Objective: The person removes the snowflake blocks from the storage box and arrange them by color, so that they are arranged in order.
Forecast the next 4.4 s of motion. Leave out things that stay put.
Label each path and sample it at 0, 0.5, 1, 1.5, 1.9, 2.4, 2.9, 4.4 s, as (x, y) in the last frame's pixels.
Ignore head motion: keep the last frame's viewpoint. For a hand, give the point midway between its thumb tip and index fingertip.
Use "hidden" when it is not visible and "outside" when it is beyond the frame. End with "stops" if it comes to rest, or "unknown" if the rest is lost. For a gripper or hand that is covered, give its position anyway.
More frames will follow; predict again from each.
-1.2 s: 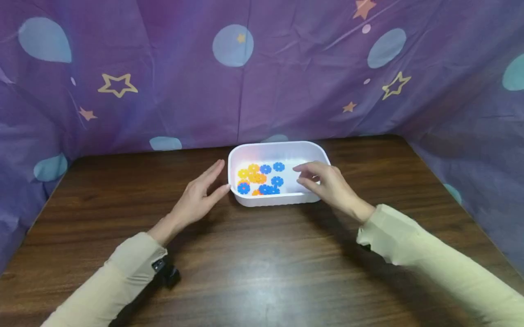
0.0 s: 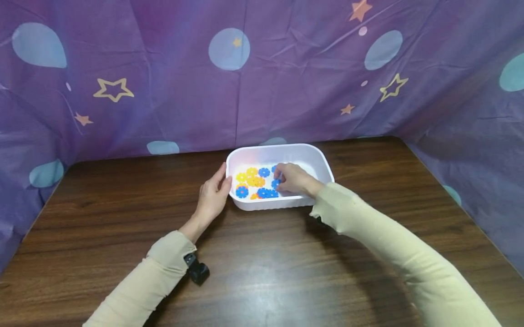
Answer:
blue snowflake block: (276, 184) (281, 180) (335, 151) (349, 175) stops
blue snowflake block: (273, 193) (273, 193) (273, 193) (273, 193) (273, 193) (273, 193) (273, 193) (283, 177)
right hand: (284, 184) (288, 179) (341, 150) (355, 173) (353, 175) (338, 157) (286, 186) (293, 175)

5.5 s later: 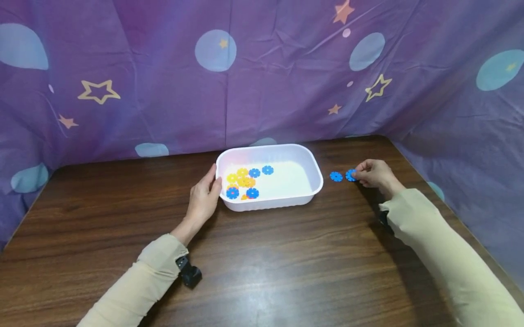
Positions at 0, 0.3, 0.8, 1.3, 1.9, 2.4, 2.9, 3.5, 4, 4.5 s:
right hand: (359, 174) (358, 174) (358, 175) (345, 160) (278, 179) (264, 192) stops

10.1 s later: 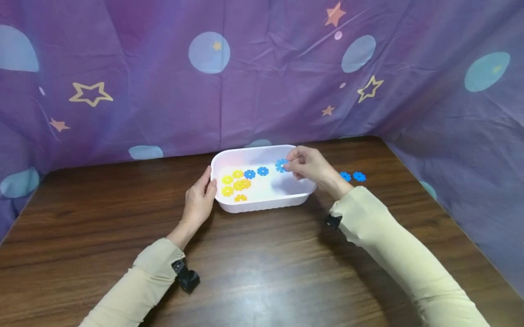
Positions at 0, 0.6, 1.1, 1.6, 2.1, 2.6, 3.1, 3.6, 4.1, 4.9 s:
blue snowflake block: (282, 165) (368, 169) (374, 174) stops
right hand: (293, 165) (376, 167) (380, 176) (382, 177) (333, 158) (289, 191) (287, 194) (278, 195) (266, 197) (257, 198)

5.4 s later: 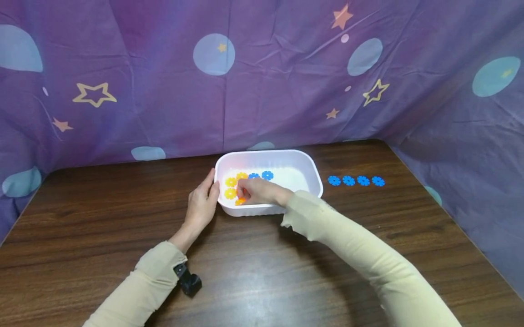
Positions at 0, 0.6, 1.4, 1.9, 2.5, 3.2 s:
right hand: (252, 199) (242, 201) (259, 177) (266, 175) stops

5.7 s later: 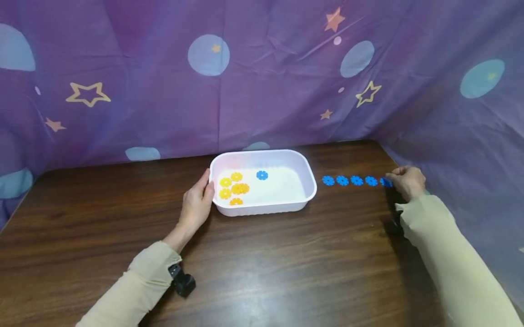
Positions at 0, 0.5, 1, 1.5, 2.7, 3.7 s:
blue snowflake block: (262, 175) (262, 175) (262, 175) (261, 175) (263, 177) (275, 165)
right hand: (393, 179) (317, 156) (276, 171) (272, 174) (272, 177) (284, 164)

